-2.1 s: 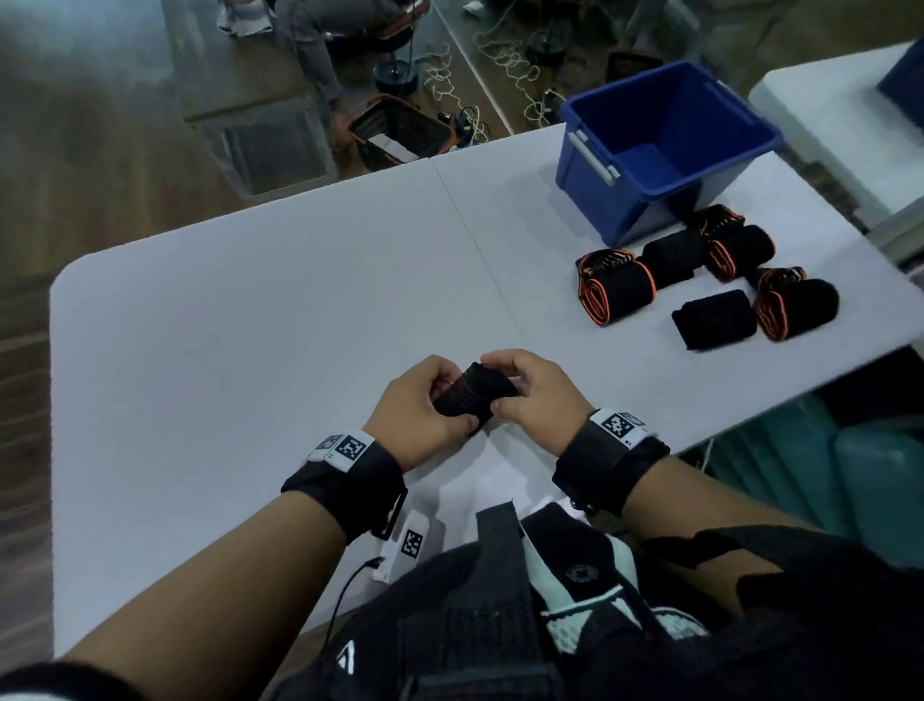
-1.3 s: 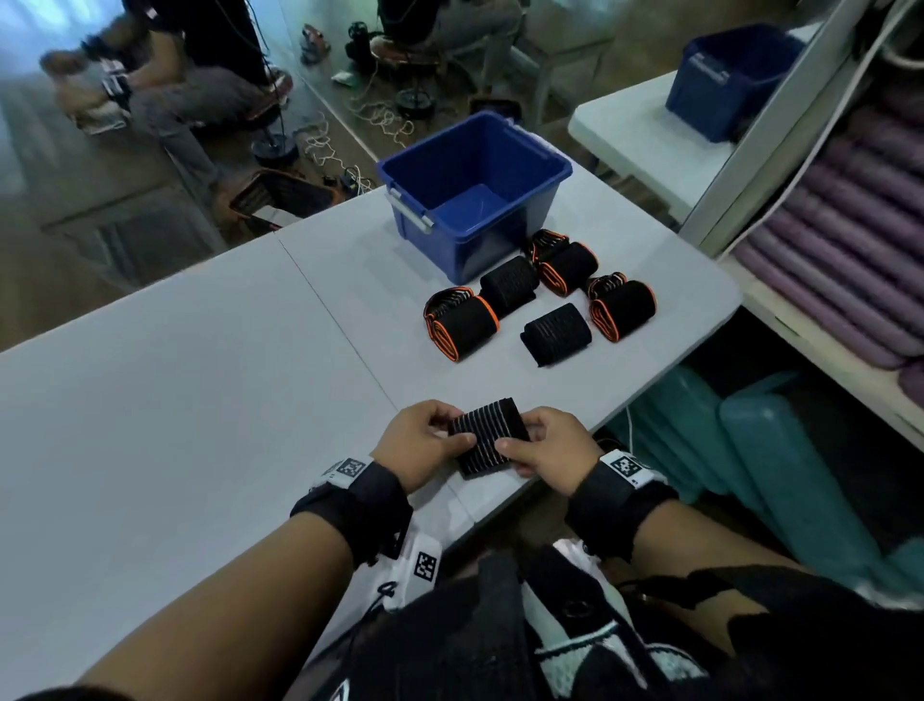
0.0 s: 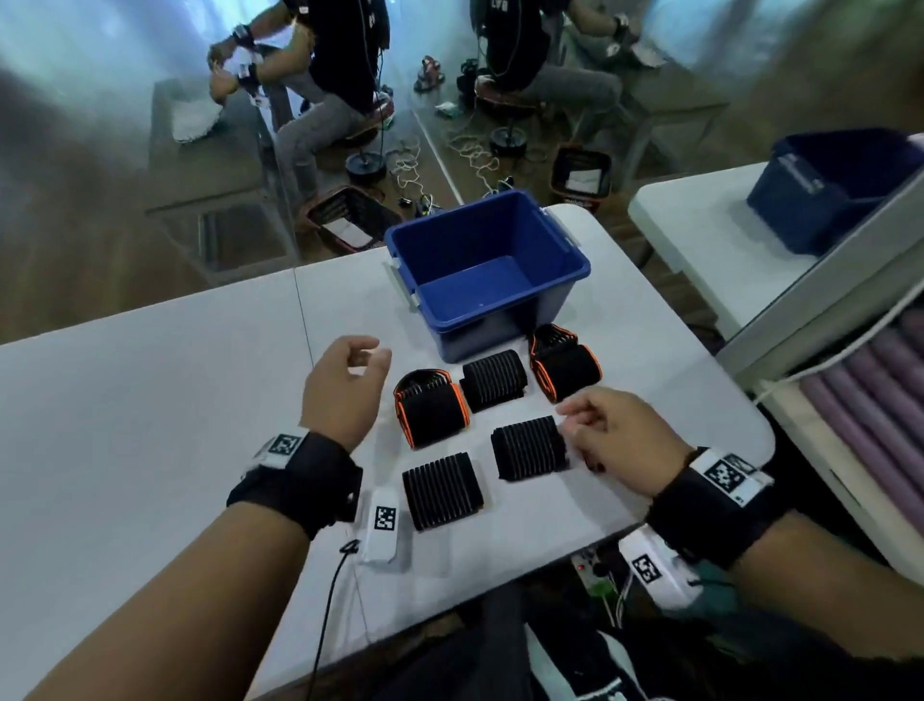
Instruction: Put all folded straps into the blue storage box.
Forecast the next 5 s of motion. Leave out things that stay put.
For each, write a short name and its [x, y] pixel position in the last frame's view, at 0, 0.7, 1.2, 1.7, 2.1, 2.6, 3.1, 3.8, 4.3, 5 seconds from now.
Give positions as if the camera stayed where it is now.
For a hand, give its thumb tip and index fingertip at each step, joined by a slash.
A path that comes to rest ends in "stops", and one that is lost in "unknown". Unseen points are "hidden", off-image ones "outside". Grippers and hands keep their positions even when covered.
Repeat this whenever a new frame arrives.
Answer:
black strap with orange edges: [564, 366] [560, 362] [577, 354] [669, 207] [562, 257] [536, 292] [568, 269] stops
black strap with orange edges: [612, 431] [612, 431] [612, 431] [612, 431] [612, 431] [612, 431] [612, 431] [603, 429] [608, 423] [593, 291]
blue storage box: [485, 272] [500, 264] [514, 258] [543, 264] [553, 279] [569, 275] stops
left hand: [387, 348]/[382, 347] [456, 293]/[429, 287] [463, 290]/[443, 279] [491, 288]/[475, 273] [505, 301]/[485, 285] [506, 301]/[490, 281] stops
right hand: [570, 427]/[558, 417] [577, 387]/[550, 336] [584, 377]/[570, 344] [663, 245]/[654, 202] [560, 284]/[552, 257] [536, 321]/[532, 303] [557, 264]/[549, 241] [629, 443]/[591, 391] [631, 427]/[600, 403] [613, 292]/[593, 281]

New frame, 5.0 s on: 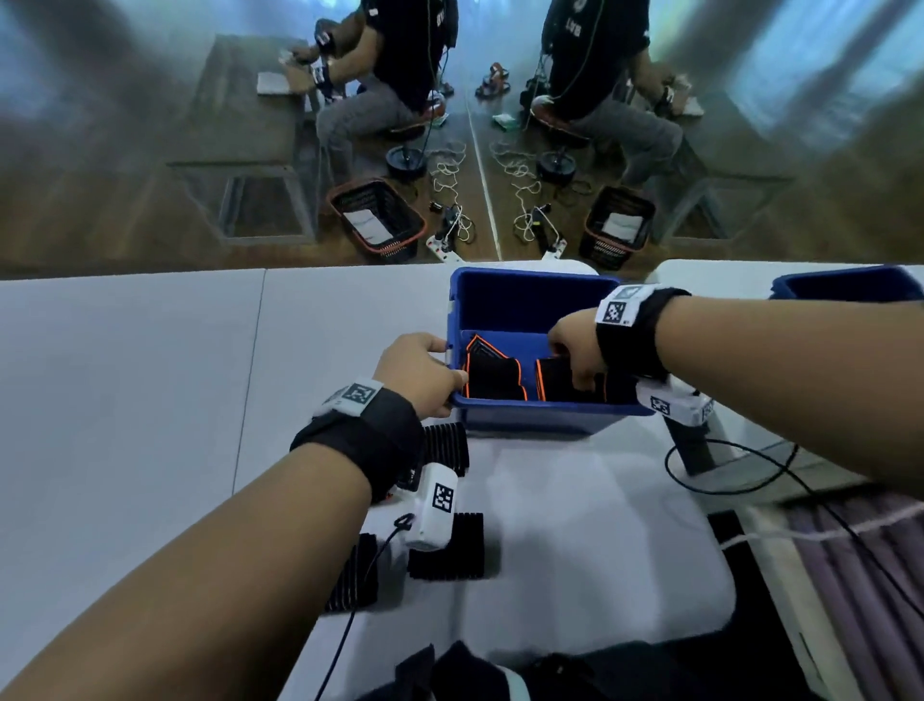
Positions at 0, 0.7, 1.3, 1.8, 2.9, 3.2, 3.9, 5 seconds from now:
black strap with grey stripes: [450, 549] [450, 549] [451, 544] [463, 530] [569, 385] [564, 385] [561, 373] [561, 373]
black strap with grey stripes: [445, 447] [445, 447] [445, 447] [445, 447] [445, 447] [445, 447] [445, 447] [427, 415]
black strap with orange edges: [567, 380] [577, 426] stops
blue storage box: [546, 351] [544, 347] [553, 351] [555, 352] [575, 392] [571, 390] [576, 391] [582, 391]
left hand: [464, 375]/[454, 350] [465, 372]/[450, 337] [466, 375]/[449, 344] [466, 376]/[456, 347] [484, 412]/[474, 379] [484, 413]/[473, 379] [449, 407]/[448, 392] [425, 439]/[425, 404]
right hand: [589, 389]/[572, 367] [566, 374]/[549, 346] [475, 575]/[462, 507] [475, 552]/[471, 515] [585, 382]/[592, 387] [580, 383]/[591, 366] [638, 434]/[662, 377] [643, 453]/[679, 407]

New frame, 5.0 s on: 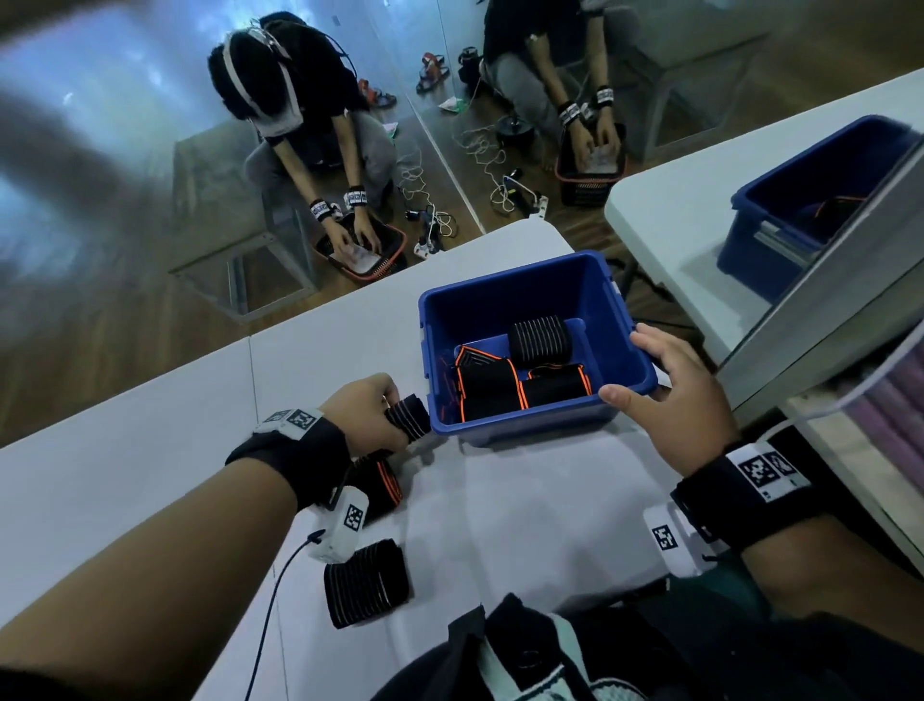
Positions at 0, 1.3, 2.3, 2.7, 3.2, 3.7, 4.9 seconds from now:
black strap with grey stripes: [407, 419] hidden [500, 345] [451, 343] stops
black strap with orange edges: [374, 484] [374, 484] [374, 484] [374, 484] [364, 482] [375, 484] [457, 385]
blue storage box: [531, 350] [554, 352] [546, 346] [518, 346] [490, 350] [492, 349] [499, 346]
left hand: [402, 443]/[395, 411] [497, 350]/[482, 341] [497, 337]/[481, 335] [427, 312]/[431, 316] [367, 495]/[354, 442] [379, 500]/[367, 471] [450, 391]/[447, 364]
right hand: [606, 389]/[632, 332] [604, 389]/[634, 332] [604, 387]/[630, 331] [587, 384]/[607, 331] [564, 380]/[578, 328] stops

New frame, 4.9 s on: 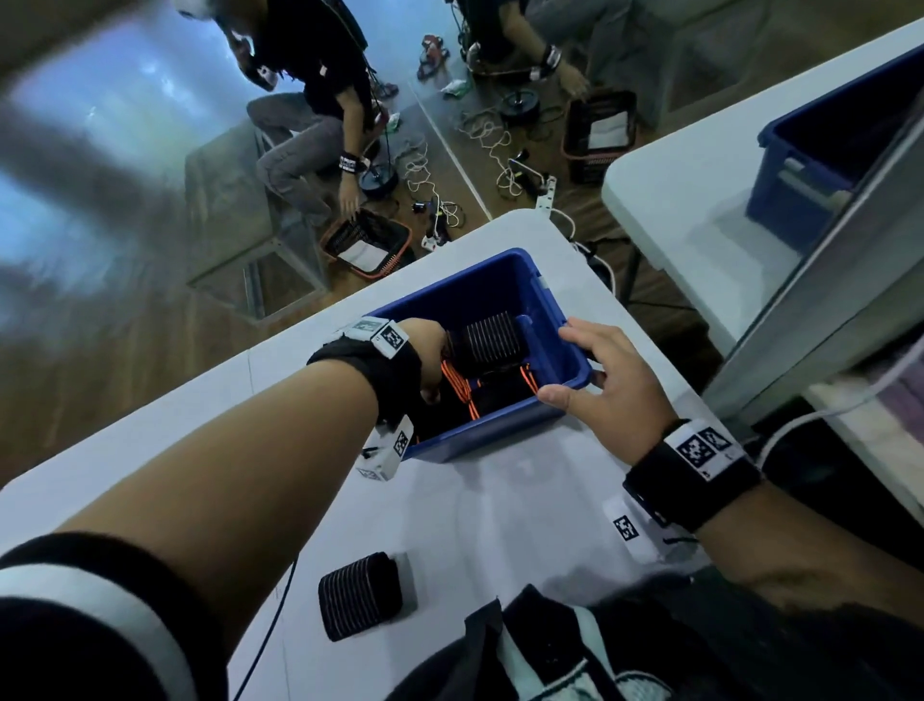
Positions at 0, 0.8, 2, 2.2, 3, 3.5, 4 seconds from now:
black strap with grey stripes: [360, 595] [360, 595] [371, 521] [419, 342] [504, 348] [489, 349] [489, 349]
left hand: [434, 401]/[432, 372] [405, 354]/[399, 337] [364, 535]/[366, 503] [417, 374]/[409, 343] [490, 362]/[487, 343] [469, 332]/[460, 309] [380, 391]/[360, 364]

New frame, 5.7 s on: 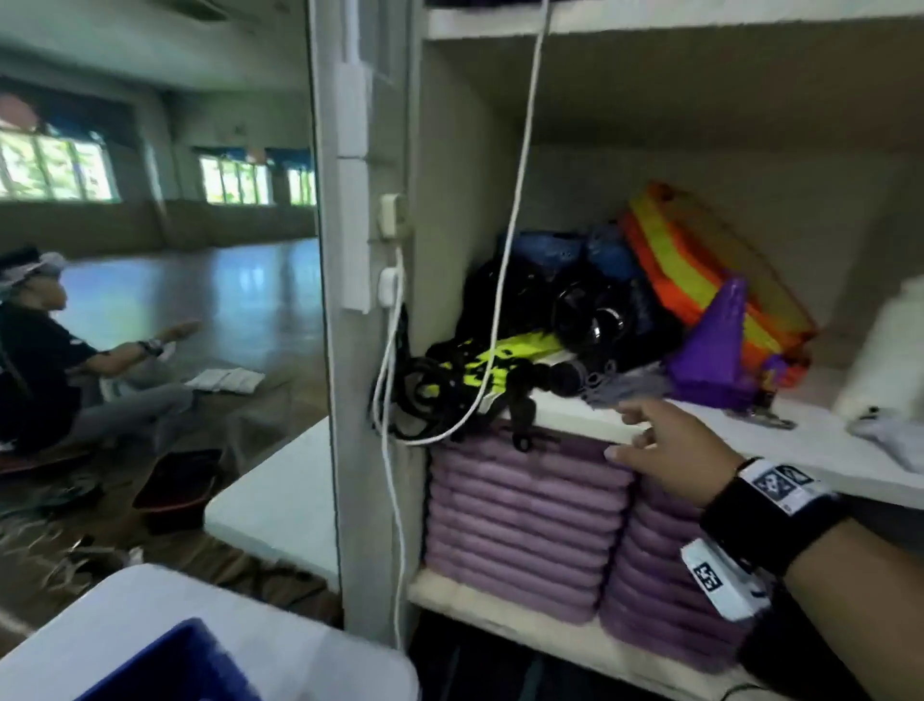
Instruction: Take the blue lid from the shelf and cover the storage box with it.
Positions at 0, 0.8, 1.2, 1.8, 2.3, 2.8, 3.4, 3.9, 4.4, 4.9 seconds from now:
blue storage box: [173, 671] [173, 671] [173, 671] [173, 671] [173, 671] [173, 671] [173, 671] outside outside outside

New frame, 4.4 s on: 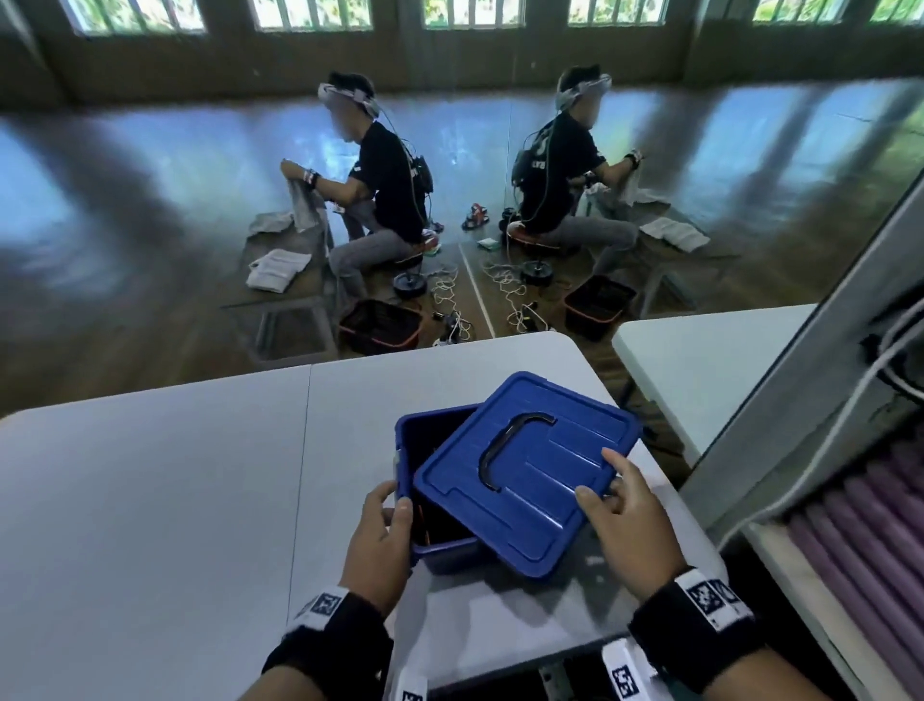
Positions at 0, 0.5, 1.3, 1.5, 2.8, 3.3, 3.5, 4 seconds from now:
blue storage box: [476, 494] [485, 495] [499, 488] [503, 491] [501, 499] [493, 501] [480, 495] [413, 481]
blue lid with black handle: [527, 470] [522, 465] [513, 471] [506, 473] [493, 473] [485, 477] [472, 473] [407, 458]
left hand: [402, 499]/[399, 485] [405, 504]/[400, 486] [406, 492]/[402, 485] [417, 491]/[401, 482] [389, 496]/[374, 483] [407, 504]/[381, 481] [389, 496]/[370, 481] [383, 514]/[311, 476]
right hand: [580, 489]/[598, 451] [557, 534]/[570, 481] [585, 481]/[596, 443] [573, 482]/[586, 455] [589, 467]/[590, 446] [561, 471]/[567, 450] [547, 468]/[555, 447] [465, 499]/[484, 435]

